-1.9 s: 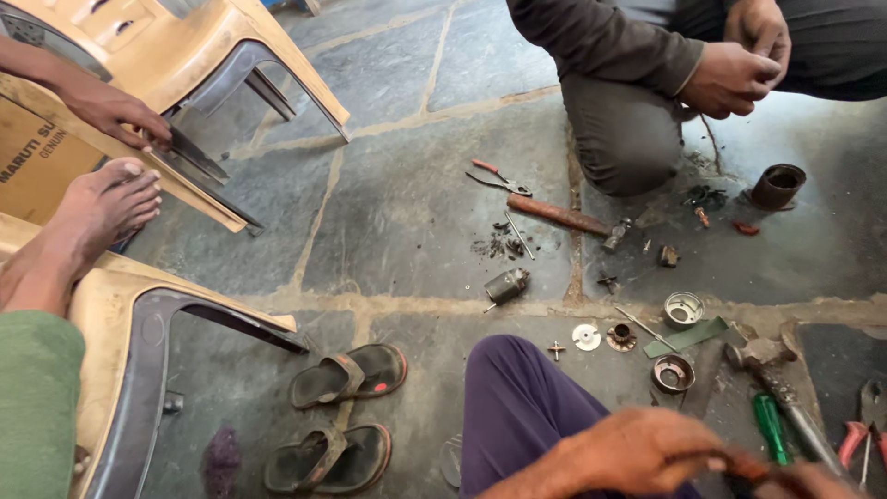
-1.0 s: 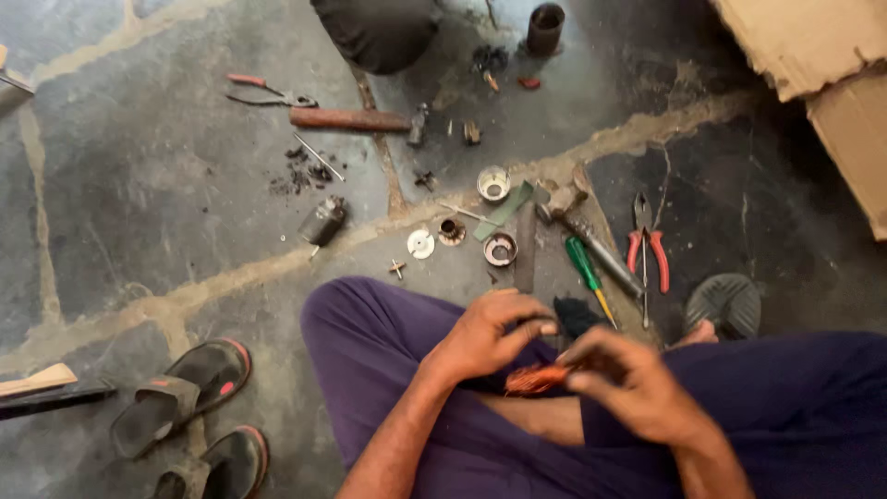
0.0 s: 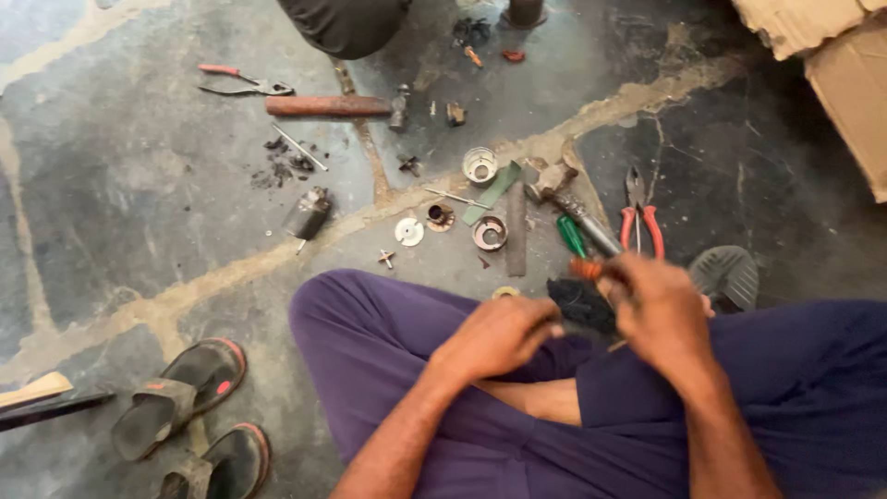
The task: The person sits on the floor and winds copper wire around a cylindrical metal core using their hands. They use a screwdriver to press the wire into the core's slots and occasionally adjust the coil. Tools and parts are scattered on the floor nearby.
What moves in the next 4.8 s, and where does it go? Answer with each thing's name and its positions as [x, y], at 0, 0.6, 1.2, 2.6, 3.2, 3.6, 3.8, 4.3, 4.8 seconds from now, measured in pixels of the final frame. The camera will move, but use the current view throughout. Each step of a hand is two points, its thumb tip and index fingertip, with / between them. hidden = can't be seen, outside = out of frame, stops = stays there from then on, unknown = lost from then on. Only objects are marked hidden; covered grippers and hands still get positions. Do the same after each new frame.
copper wire bundle: [592, 270] [572, 348] [614, 258] [632, 284] [556, 355] [560, 345] [648, 191] [599, 298] [589, 344]
left hand: [564, 325]/[555, 314] [554, 310]/[551, 298] [562, 321]/[570, 309] [561, 322]/[564, 314] [551, 290]/[557, 283] [565, 272]/[568, 269] [593, 283]/[593, 276] [569, 283]/[562, 276] [564, 281]/[557, 275]
right hand: [612, 293]/[615, 282] [613, 328]/[613, 314] [635, 269]/[647, 255] [640, 303]/[648, 287] [596, 356]/[602, 330] [599, 334]/[598, 314] [667, 229]/[671, 203] [615, 301]/[622, 288] [622, 335]/[618, 319]

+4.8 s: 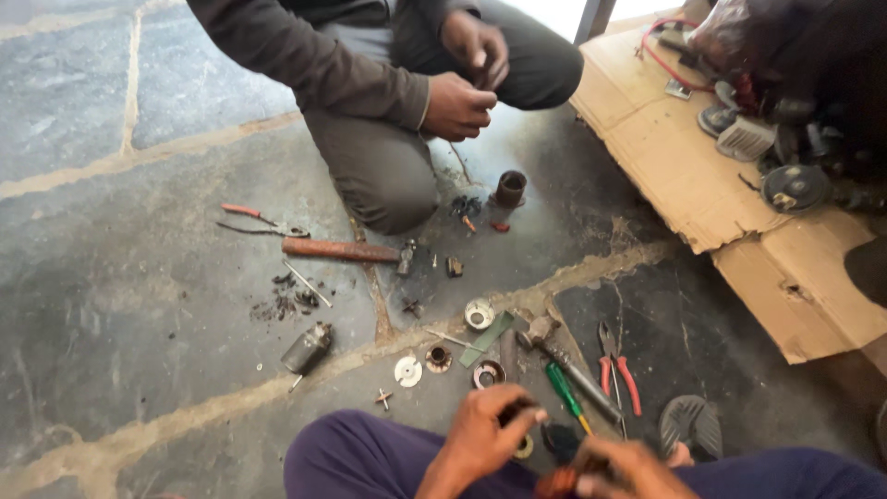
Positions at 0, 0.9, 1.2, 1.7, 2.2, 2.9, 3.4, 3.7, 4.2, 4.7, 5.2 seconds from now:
copper wire bundle: [559, 482] [549, 487] [561, 410] [567, 392] [545, 389] [532, 387] [528, 389] [544, 402] [540, 394] [543, 391] [635, 291]
left hand: [540, 413]/[530, 408] [536, 405]/[539, 396] [538, 413]/[546, 397] [547, 422]/[554, 411] [547, 406]/[548, 388] [539, 403]/[522, 353] [546, 409]/[546, 382] [532, 396]/[535, 372] [545, 402]/[550, 377] [490, 343]/[499, 336] [505, 379]/[498, 362]
right hand: [588, 470]/[580, 454] [575, 473]/[570, 458] [574, 415]/[581, 405] [585, 405]/[589, 394] [570, 404]/[576, 397] [553, 415]/[568, 380] [552, 408]/[544, 391] [554, 453]/[553, 398] [550, 421]/[554, 419] [552, 395]/[543, 403] [652, 271]/[639, 264]

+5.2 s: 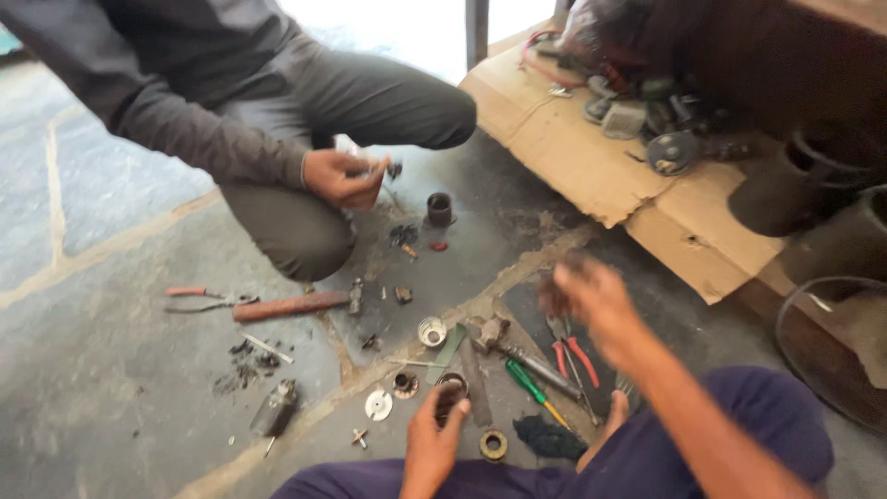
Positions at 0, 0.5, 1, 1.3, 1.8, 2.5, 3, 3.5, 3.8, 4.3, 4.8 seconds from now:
brown cylindrical spool core: [493, 445] [490, 445] [468, 394] [477, 397] [490, 395] [430, 386] [420, 400] [413, 395] stops
green-handled screwdriver: [538, 394] [538, 394] [538, 394] [538, 394] [538, 394] [538, 394] [509, 413] [502, 365] [460, 424] [466, 417] [473, 411]
left hand: [466, 404]/[459, 388] [495, 461]/[490, 423] [483, 401]/[462, 372] [487, 410]/[464, 376] [489, 406]/[474, 375] [409, 391]/[425, 369] [392, 391]/[422, 379] [384, 388]/[408, 373] [390, 388]/[399, 372] [406, 382]/[399, 372] [429, 380]/[410, 369]
right hand: [561, 274]/[554, 266] [547, 362]/[541, 354] [517, 378]/[509, 370] [514, 390]/[502, 376] [506, 402]/[500, 379] [561, 380]/[559, 356] [514, 426]/[520, 403] [513, 380]/[530, 366] [476, 441]/[473, 418] [479, 438]/[474, 413] [487, 430]/[482, 405]

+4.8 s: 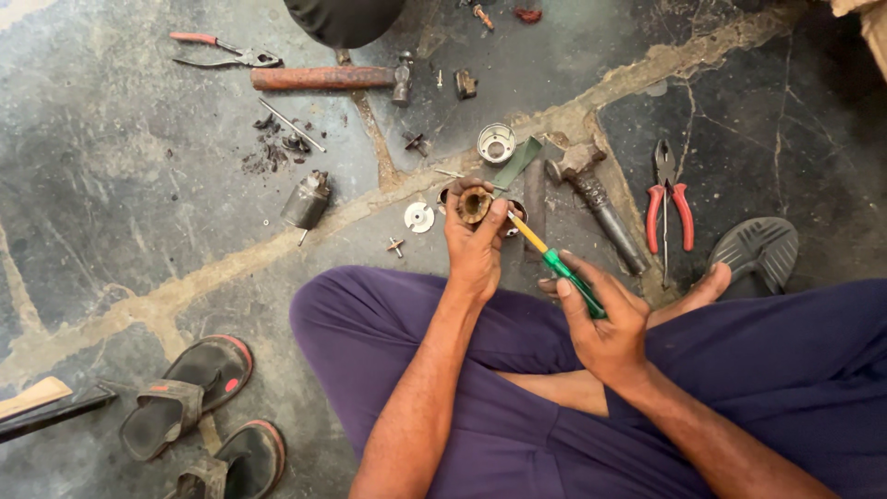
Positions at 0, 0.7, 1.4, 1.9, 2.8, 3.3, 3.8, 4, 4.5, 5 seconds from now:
brown cylindrical spool core: [474, 205] [479, 206] [475, 197] [497, 203] [556, 252] [563, 242] [566, 239] stops
green-handled screwdriver: [550, 256] [553, 262] [568, 264] [604, 226] [630, 218] [635, 226] [607, 250] [649, 250] [595, 239] [593, 274]
left hand: [502, 202]/[481, 183] [460, 193]/[467, 179] [507, 206]/[481, 179] [472, 190]/[492, 179] [563, 272]/[551, 218] [561, 257]/[549, 228] [558, 252]/[554, 224] [564, 260]/[554, 218] [577, 250]/[563, 212] [576, 256]/[563, 226]
right hand: [562, 283]/[565, 253] [567, 284]/[563, 256] [568, 286]/[568, 259] [642, 244]/[629, 210] [614, 234]/[625, 199] [624, 244]/[642, 199] [601, 267]/[614, 224] [641, 267]/[663, 226] [609, 254]/[612, 211] [621, 327]/[614, 287]

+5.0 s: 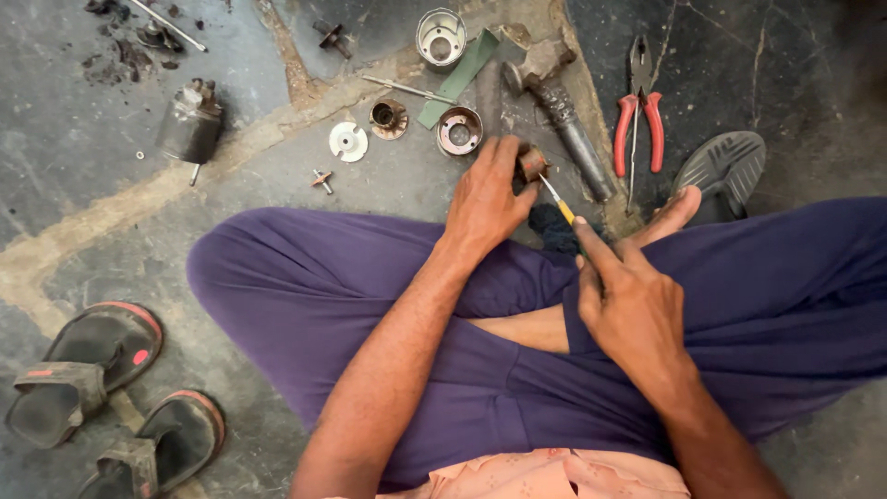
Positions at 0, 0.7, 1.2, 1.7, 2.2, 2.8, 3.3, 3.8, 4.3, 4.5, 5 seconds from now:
green-handled screwdriver: [575, 225] [587, 206] [571, 205] [574, 193] [554, 251] [546, 256] [558, 247] [544, 239] [560, 247] [559, 229] [559, 228]
left hand: [535, 186]/[521, 149] [529, 188]/[521, 152] [526, 178]/[517, 145] [544, 187]/[525, 148] [525, 185]/[516, 164] [519, 184]/[510, 168] [518, 179]/[518, 150] [524, 181]/[524, 154] [524, 180]/[524, 151] [527, 176]/[526, 152] [537, 188]/[523, 145]
right hand: [584, 266]/[578, 221] [612, 239]/[578, 186] [600, 239]/[571, 184] [589, 188]/[613, 142] [575, 270]/[579, 236] [566, 275]/[569, 242] [571, 259]/[581, 230] [560, 267]/[561, 221] [562, 271]/[564, 221] [564, 263]/[564, 218] [569, 267]/[566, 218]

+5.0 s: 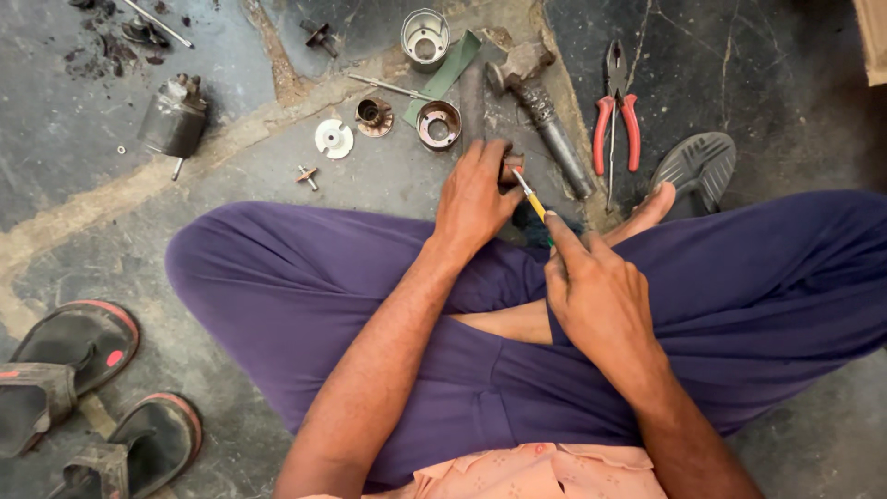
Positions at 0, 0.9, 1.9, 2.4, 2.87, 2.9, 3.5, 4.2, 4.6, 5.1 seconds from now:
brown cylindrical spool core: [511, 169] [509, 175] [515, 175] [474, 172] [466, 171] [468, 169] [470, 178] [473, 161] [457, 172] [457, 170]
green-handled screwdriver: [547, 222] [546, 231] [602, 192] [522, 193] stops
metal-handled hammer: [543, 116] [543, 116] [543, 116] [543, 116] [521, 97] [525, 97] [550, 102] [572, 113] stops
left hand: [522, 188]/[509, 146] [524, 189]/[495, 156] [517, 195]/[518, 152] [453, 186]/[465, 149] [461, 174]/[458, 158] [462, 174]/[458, 159] [481, 209]/[459, 179] [413, 131]/[466, 147] [386, 125]/[441, 170] [395, 123]/[445, 168]
right hand: [555, 264]/[552, 216] [550, 280]/[551, 229] [608, 204]/[620, 171] [574, 166]/[582, 150] [512, 157]/[511, 123] [512, 158]/[512, 127] [527, 139]/[542, 115] [543, 140]/[548, 107] [528, 141]/[532, 115] [522, 140]/[529, 114]

